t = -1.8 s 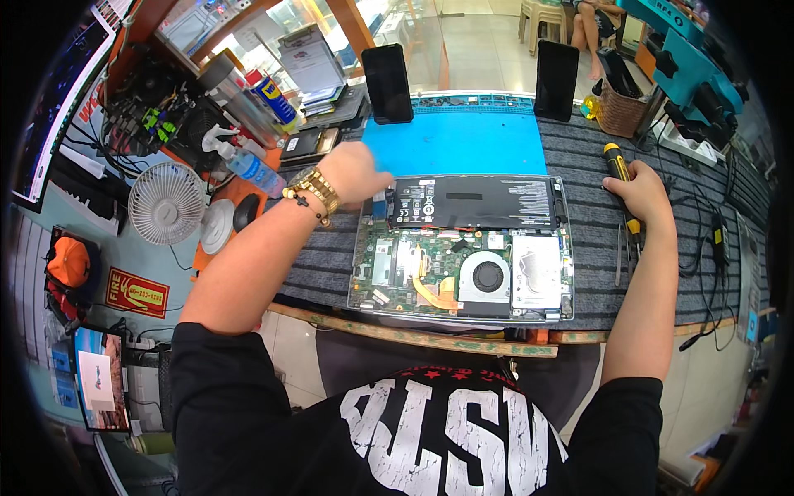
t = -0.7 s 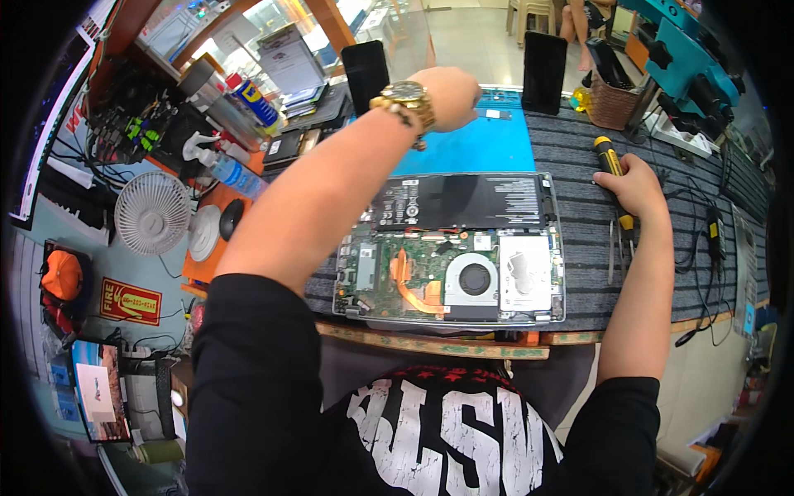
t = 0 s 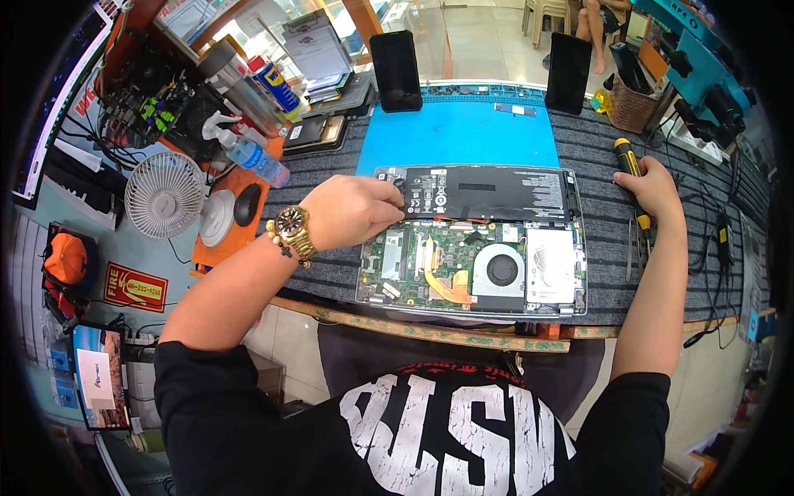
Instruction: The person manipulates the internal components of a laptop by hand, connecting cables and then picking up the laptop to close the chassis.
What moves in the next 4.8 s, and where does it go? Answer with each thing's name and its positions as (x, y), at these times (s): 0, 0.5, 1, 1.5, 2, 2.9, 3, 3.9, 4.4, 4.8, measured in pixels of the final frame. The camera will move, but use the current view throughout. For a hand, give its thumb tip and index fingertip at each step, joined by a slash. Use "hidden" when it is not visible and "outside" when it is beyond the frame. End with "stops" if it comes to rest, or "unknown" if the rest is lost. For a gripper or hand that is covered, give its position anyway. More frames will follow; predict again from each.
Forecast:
black smartphone in rugged case: (396, 72) (396, 72) (396, 72) (396, 72) (408, 72) (476, 97) (485, 102) (493, 124) (488, 117) (429, 63)
left hand: (388, 221)/(395, 219) (389, 219)/(389, 214) (383, 202)/(381, 194) (396, 123)/(376, 96) (395, 78)/(377, 55) (448, 118)/(451, 99) (458, 132)/(458, 98) (475, 158)/(468, 114) (419, 97)/(461, 102) (379, 50)/(403, 52)
right hand: (617, 177)/(639, 179) (614, 174)/(637, 177) (636, 237)/(648, 246) (633, 204)/(643, 209) (623, 227)/(633, 227) (491, 120)/(506, 108) (495, 125)/(513, 118) (516, 133)/(525, 129) (546, 122)/(530, 105) (564, 110)/(560, 92)

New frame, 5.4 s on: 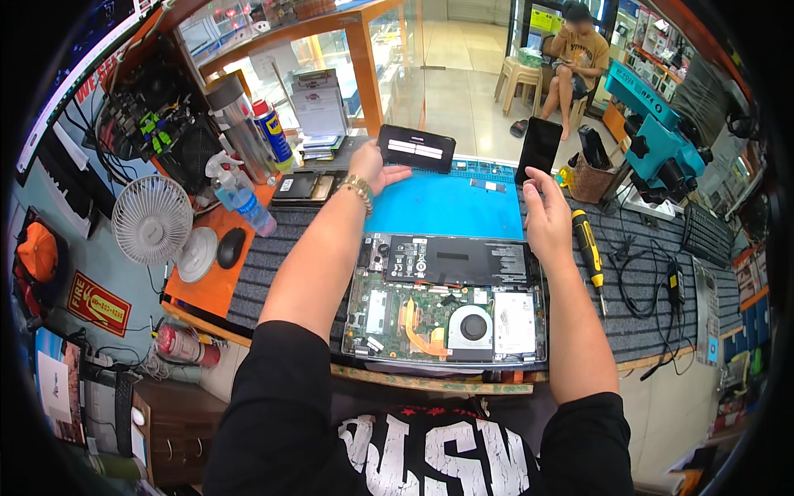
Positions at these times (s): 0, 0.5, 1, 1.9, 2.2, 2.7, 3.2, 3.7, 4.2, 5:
thin metal tweezers: (568, 282) (568, 282) (568, 282) (568, 282) (568, 282) (568, 282) (567, 282) (566, 282) (564, 281) (397, 274)
left hand: (380, 141)/(395, 140) (374, 147)/(380, 140) (410, 151)/(378, 142) (359, 174)/(339, 161) (369, 208)/(362, 206) (376, 213)/(372, 211) (375, 218)/(370, 220) (374, 240)/(376, 236) (381, 257)/(380, 251) (382, 256)/(379, 246)
right hand: (526, 186)/(526, 169) (527, 183)/(527, 171) (523, 184)/(526, 168) (528, 184)/(535, 164) (577, 195)/(584, 185) (601, 283)/(608, 280) (595, 260)/(612, 250) (597, 256)/(612, 255) (586, 286)/(592, 286) (450, 277)/(442, 267)

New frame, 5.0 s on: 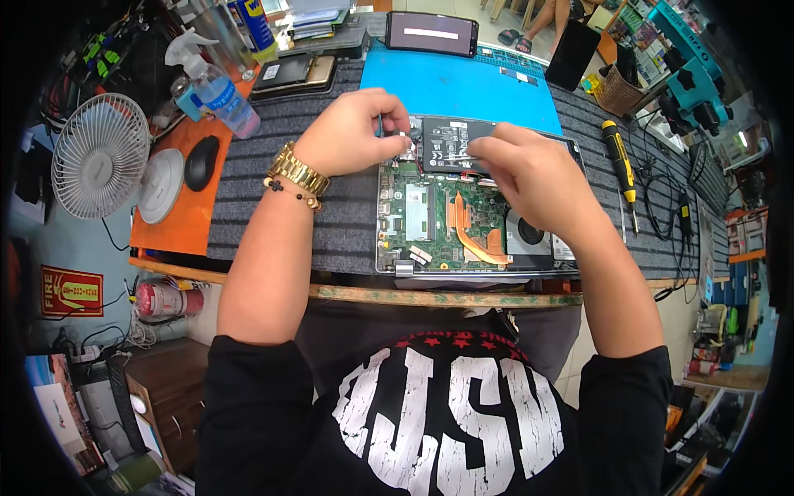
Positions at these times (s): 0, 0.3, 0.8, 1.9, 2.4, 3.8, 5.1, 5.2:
thin metal tweezers: (454, 157) (435, 164) (434, 166) (437, 166) (438, 168) (437, 166) (622, 215) (622, 215)
left hand: (404, 142)/(399, 131) (409, 156)/(407, 137) (415, 159)/(410, 141) (417, 167)/(410, 150) (418, 168)/(408, 157) (417, 164)/(408, 156) (403, 126)/(392, 122) (403, 123)/(392, 120)
right hand: (495, 167)/(487, 155) (466, 171)/(466, 168) (464, 171)/(457, 162) (458, 171)/(463, 169) (454, 166)/(456, 166) (453, 163)/(455, 164) (638, 178)/(639, 172) (646, 188)/(648, 182)

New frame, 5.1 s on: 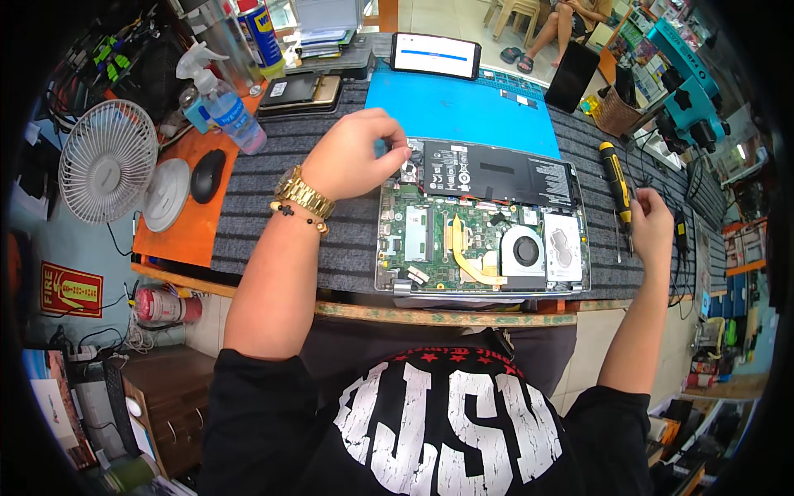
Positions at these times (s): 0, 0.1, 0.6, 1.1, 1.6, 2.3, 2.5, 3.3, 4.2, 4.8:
open laptop with exposed motherboard: (485, 216) (485, 216) (485, 216) (485, 216) (485, 216) (485, 216) (485, 216) (494, 236) stops
left hand: (405, 151)/(395, 147) (405, 149)/(395, 145) (409, 145)/(399, 140) (413, 144)/(403, 142) (408, 135)/(399, 129) (399, 135)/(396, 122) (389, 156)/(394, 133) (450, 351)/(451, 289) (459, 333)/(477, 273) (458, 332)/(477, 275)
right hand: (634, 200)/(636, 194) (642, 210)/(645, 203) (569, 136)/(570, 114) (458, 91)/(451, 73) (507, 89)/(499, 70) (627, 242)/(635, 229) (546, 281)/(559, 262) (485, 327)/(489, 322) stops

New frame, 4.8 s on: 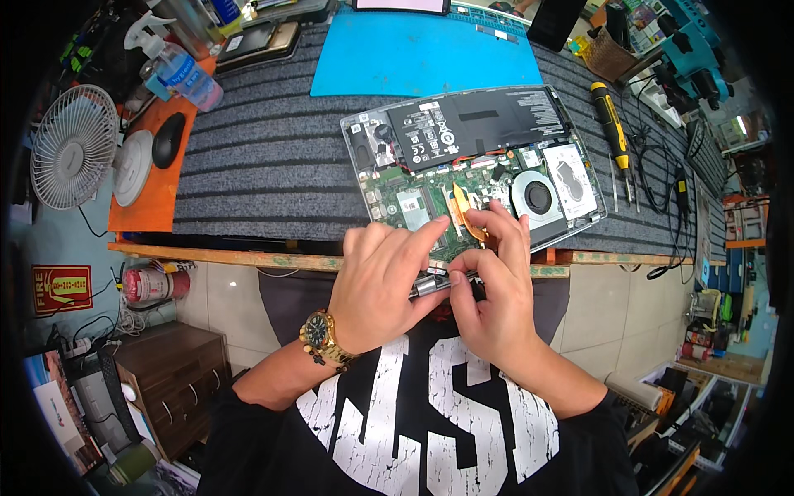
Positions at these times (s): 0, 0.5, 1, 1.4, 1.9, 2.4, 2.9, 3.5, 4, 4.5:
left hand: (434, 284)/(448, 217) (445, 299)/(447, 225) (442, 287)/(471, 246) (445, 275)/(484, 248) (442, 277)/(478, 244) (445, 278)/(473, 232) (446, 277)/(475, 238) (444, 281)/(474, 237) stops

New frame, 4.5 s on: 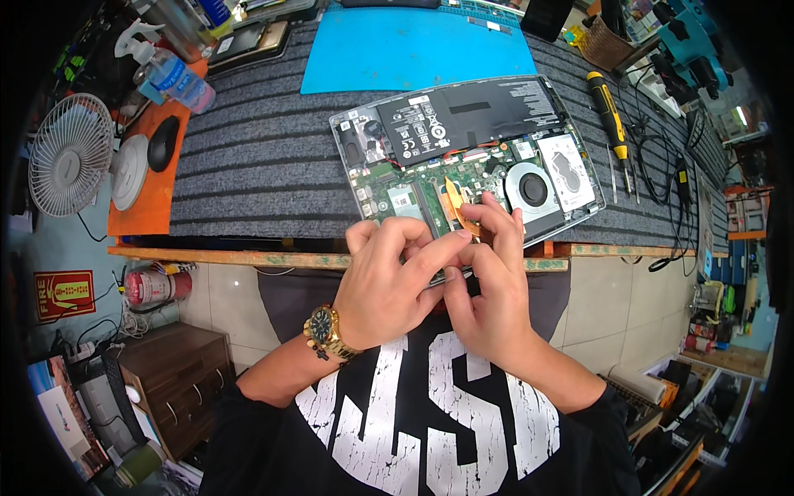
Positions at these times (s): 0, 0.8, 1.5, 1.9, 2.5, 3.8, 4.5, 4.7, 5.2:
left hand: (445, 279)/(467, 236) (443, 280)/(467, 233) (446, 277)/(471, 233) (447, 278)/(469, 229) (442, 282)/(465, 234) (428, 286)/(456, 239) (424, 287)/(451, 241) (427, 286)/(453, 243) (426, 290)/(448, 249)
right hand: (460, 267)/(456, 261) (457, 273)/(453, 267) (454, 271)/(454, 262) (454, 272)/(453, 265) (455, 273)/(453, 264) (448, 279)/(456, 267) stops

